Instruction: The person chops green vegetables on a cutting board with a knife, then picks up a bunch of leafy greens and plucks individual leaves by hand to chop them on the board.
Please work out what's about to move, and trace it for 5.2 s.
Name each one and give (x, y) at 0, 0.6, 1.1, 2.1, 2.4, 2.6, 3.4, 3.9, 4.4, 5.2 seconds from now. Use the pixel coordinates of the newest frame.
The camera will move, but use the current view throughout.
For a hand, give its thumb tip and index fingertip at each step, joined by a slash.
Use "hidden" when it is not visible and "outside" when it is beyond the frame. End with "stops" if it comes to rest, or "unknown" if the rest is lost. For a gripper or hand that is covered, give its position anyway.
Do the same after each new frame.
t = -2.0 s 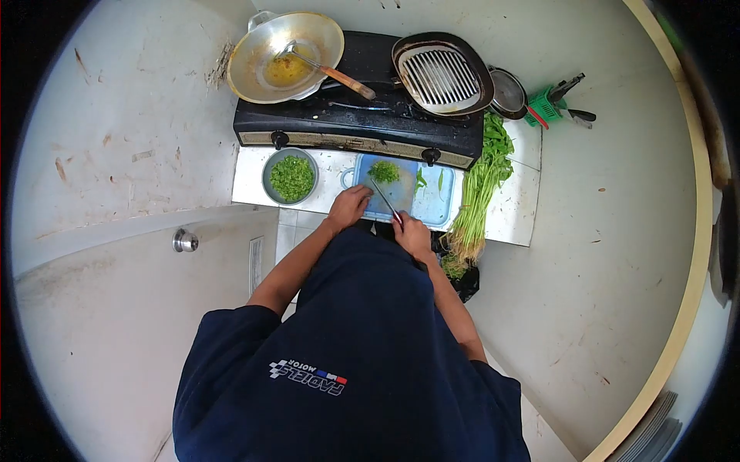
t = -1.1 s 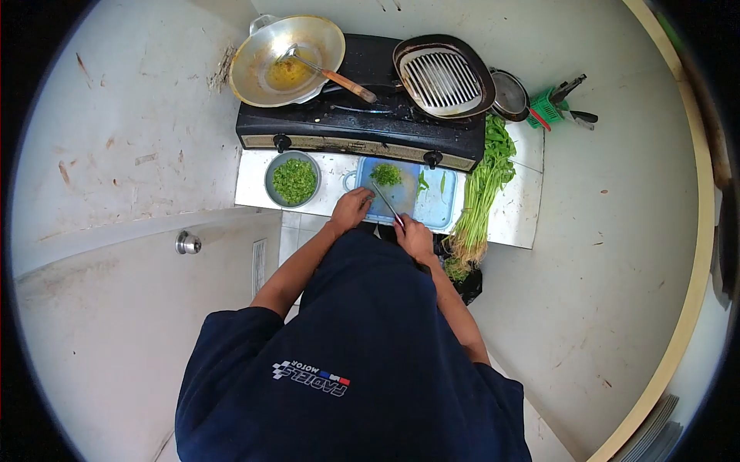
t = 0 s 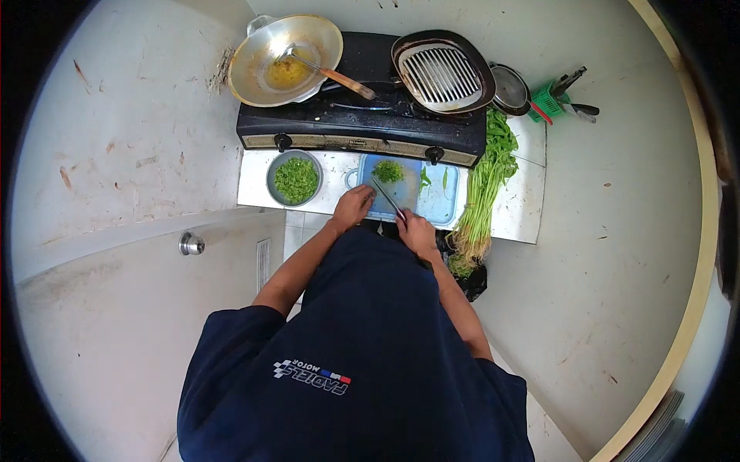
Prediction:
kitchen knife with red handle: (392, 202) (385, 204) (388, 208) (384, 204) (385, 203) (382, 204) (382, 201) (378, 208) (381, 210) (402, 194)
right hand: (397, 219)/(404, 215) (389, 217)/(397, 214) (392, 221)/(399, 217) (389, 216)/(398, 215) (387, 216)/(397, 216) (385, 217)/(396, 219) (384, 215)/(394, 218) (381, 216)/(389, 219) (394, 223)/(397, 222) (412, 205)/(419, 205)

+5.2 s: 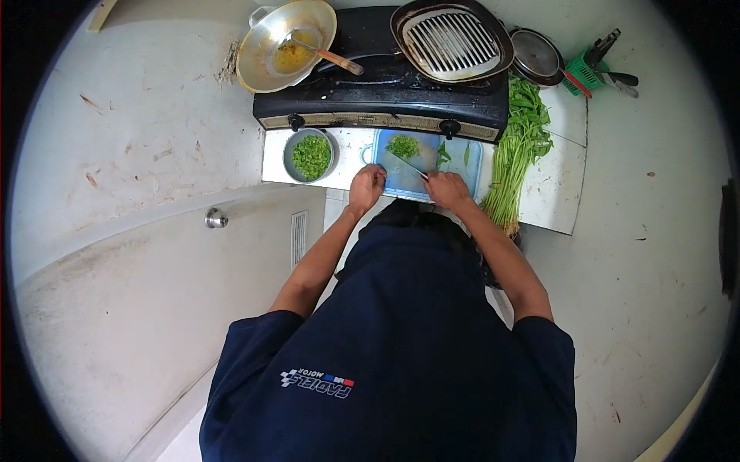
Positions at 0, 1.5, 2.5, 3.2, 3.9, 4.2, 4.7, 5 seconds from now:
kitchen knife with red handle: (416, 170) (410, 177) (404, 178) stops
right hand: (427, 182)/(435, 182) (419, 191)/(428, 192) (413, 189)/(422, 191) (409, 191)/(419, 191) (412, 193)/(422, 196) (409, 192)/(418, 192) stops

